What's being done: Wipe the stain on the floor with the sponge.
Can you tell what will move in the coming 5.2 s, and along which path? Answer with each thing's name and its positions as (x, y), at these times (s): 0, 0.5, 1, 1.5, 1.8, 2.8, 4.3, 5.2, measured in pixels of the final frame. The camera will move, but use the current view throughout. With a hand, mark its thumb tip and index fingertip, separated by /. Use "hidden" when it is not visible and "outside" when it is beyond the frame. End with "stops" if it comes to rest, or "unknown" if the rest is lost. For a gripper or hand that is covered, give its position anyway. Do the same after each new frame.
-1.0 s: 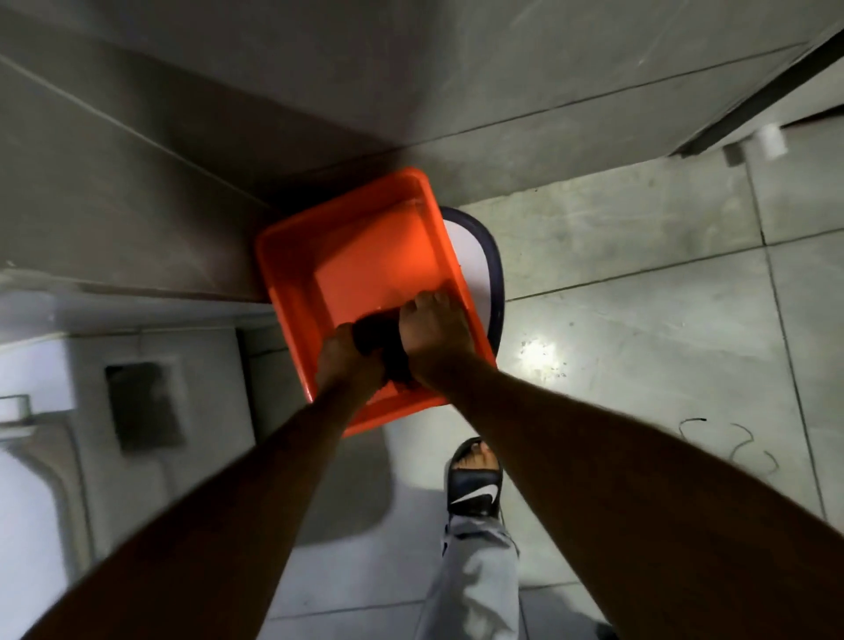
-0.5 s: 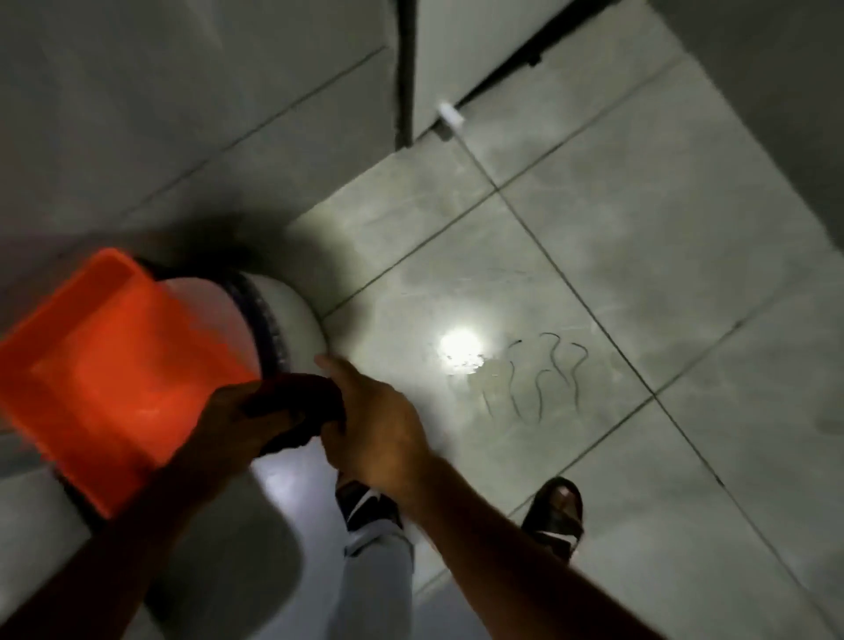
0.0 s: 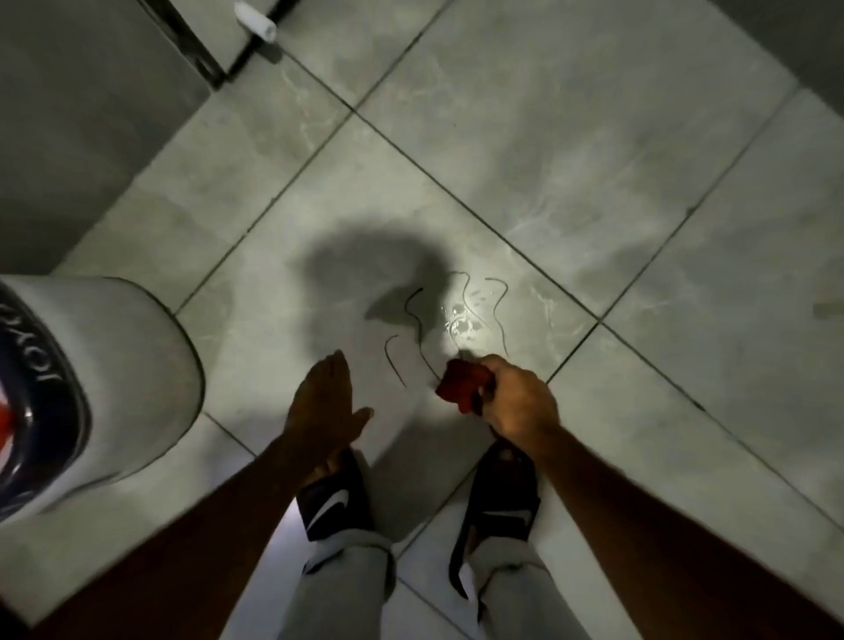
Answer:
dark red sponge: (466, 384) (492, 365) (509, 300) (476, 296) (478, 285) (405, 351) (425, 357) (443, 283)
left hand: (375, 407)/(332, 351) (349, 396)/(312, 335) (349, 394)/(319, 327) (350, 394)/(327, 322) (350, 394)/(326, 324) (350, 396)/(326, 323) (351, 401)/(301, 317) (349, 399)/(299, 314)
right hand: (473, 399)/(472, 368) (472, 377)/(490, 347) (483, 313)/(502, 279) (454, 322)/(455, 280) (458, 302)/(456, 266) (406, 380)/(378, 357) (410, 387)/(392, 355) (435, 309)/(422, 281)

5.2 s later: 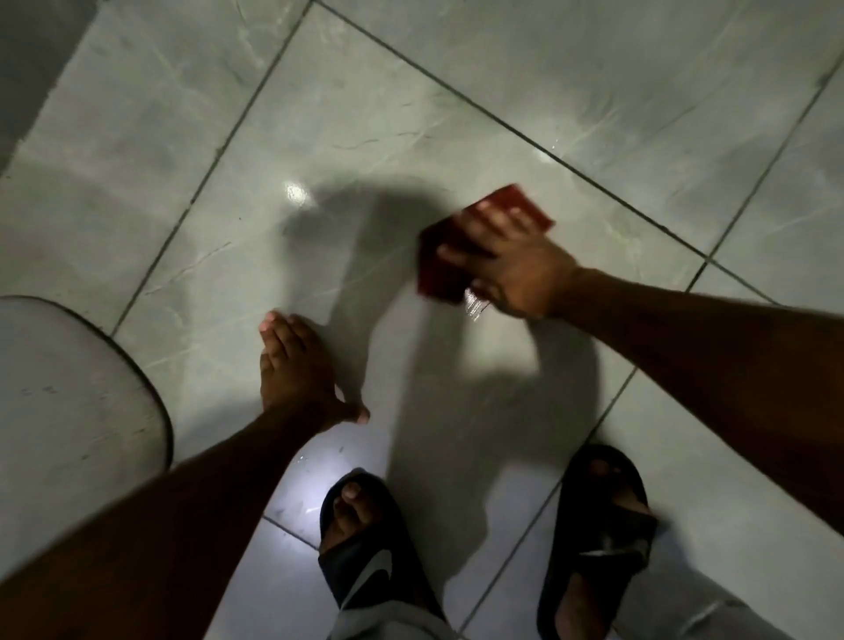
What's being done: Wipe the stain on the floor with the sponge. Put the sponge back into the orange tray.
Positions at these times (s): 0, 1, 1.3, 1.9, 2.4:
dark red sponge: (480, 243) (461, 437) (426, 407) hidden outside
left hand: (373, 422)/(285, 314) (365, 416)/(312, 335) (343, 376)/(372, 414) unknown
right hand: (474, 281)/(450, 245) (445, 466)/(422, 433) (441, 455)/(418, 351) unknown

